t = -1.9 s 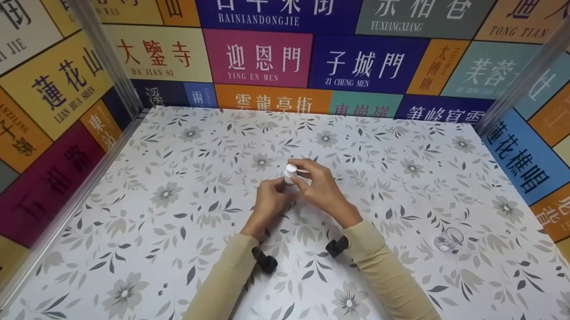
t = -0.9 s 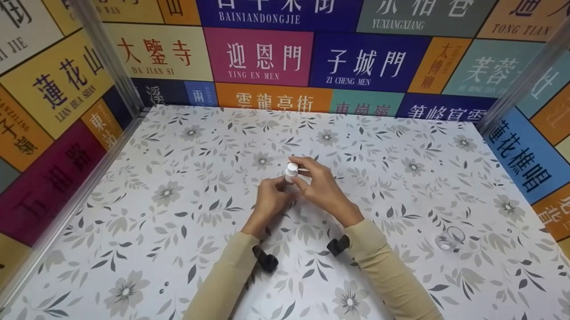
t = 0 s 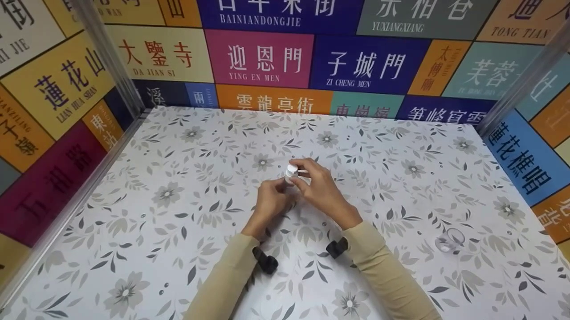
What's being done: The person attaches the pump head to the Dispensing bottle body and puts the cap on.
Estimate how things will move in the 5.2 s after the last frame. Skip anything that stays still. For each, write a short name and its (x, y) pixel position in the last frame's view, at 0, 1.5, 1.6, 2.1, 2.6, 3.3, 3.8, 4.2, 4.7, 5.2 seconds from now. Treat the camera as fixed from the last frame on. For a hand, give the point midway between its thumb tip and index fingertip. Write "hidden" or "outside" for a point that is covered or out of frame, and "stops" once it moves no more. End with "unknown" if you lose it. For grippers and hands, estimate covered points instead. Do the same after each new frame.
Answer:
right hand: (296, 167) (295, 166) (296, 167) (296, 167) (295, 167) (295, 168) (302, 167) (327, 167) (356, 174) (385, 183)

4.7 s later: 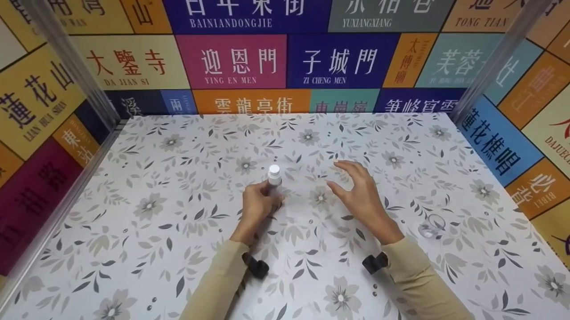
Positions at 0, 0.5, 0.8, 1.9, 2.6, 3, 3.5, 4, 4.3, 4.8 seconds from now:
clear plastic cap: (432, 227) (432, 227) (432, 227) (432, 227) (432, 227) (432, 225) (432, 224) (433, 222) (432, 216) (426, 208)
right hand: (337, 170) (366, 176) (378, 179) (418, 192) (428, 209) (430, 217) (428, 223) (426, 217) (427, 209) (423, 205)

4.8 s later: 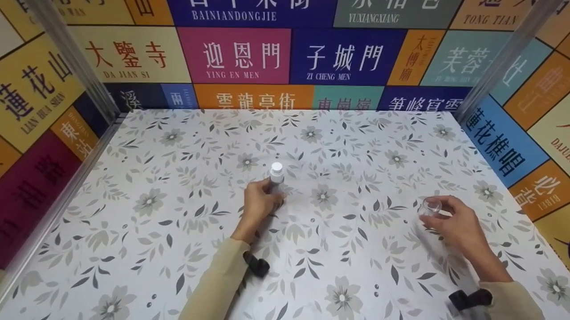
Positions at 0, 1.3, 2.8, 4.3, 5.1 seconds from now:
clear plastic cap: (430, 209) (409, 180) (342, 159) (292, 154) (280, 157)
right hand: (426, 205) (409, 179) (351, 157) (299, 147) (284, 151)

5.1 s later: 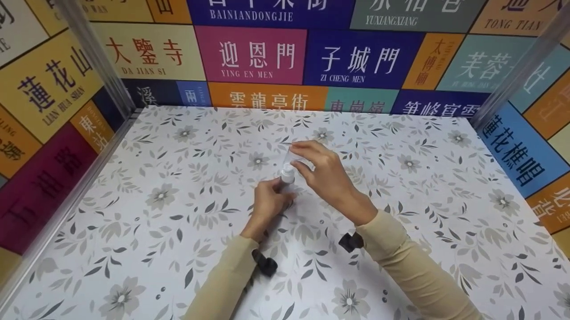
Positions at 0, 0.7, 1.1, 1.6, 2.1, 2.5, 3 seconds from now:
clear plastic cap: (292, 157) (289, 165) (288, 167) stops
right hand: (296, 151) (292, 157) (290, 161) stops

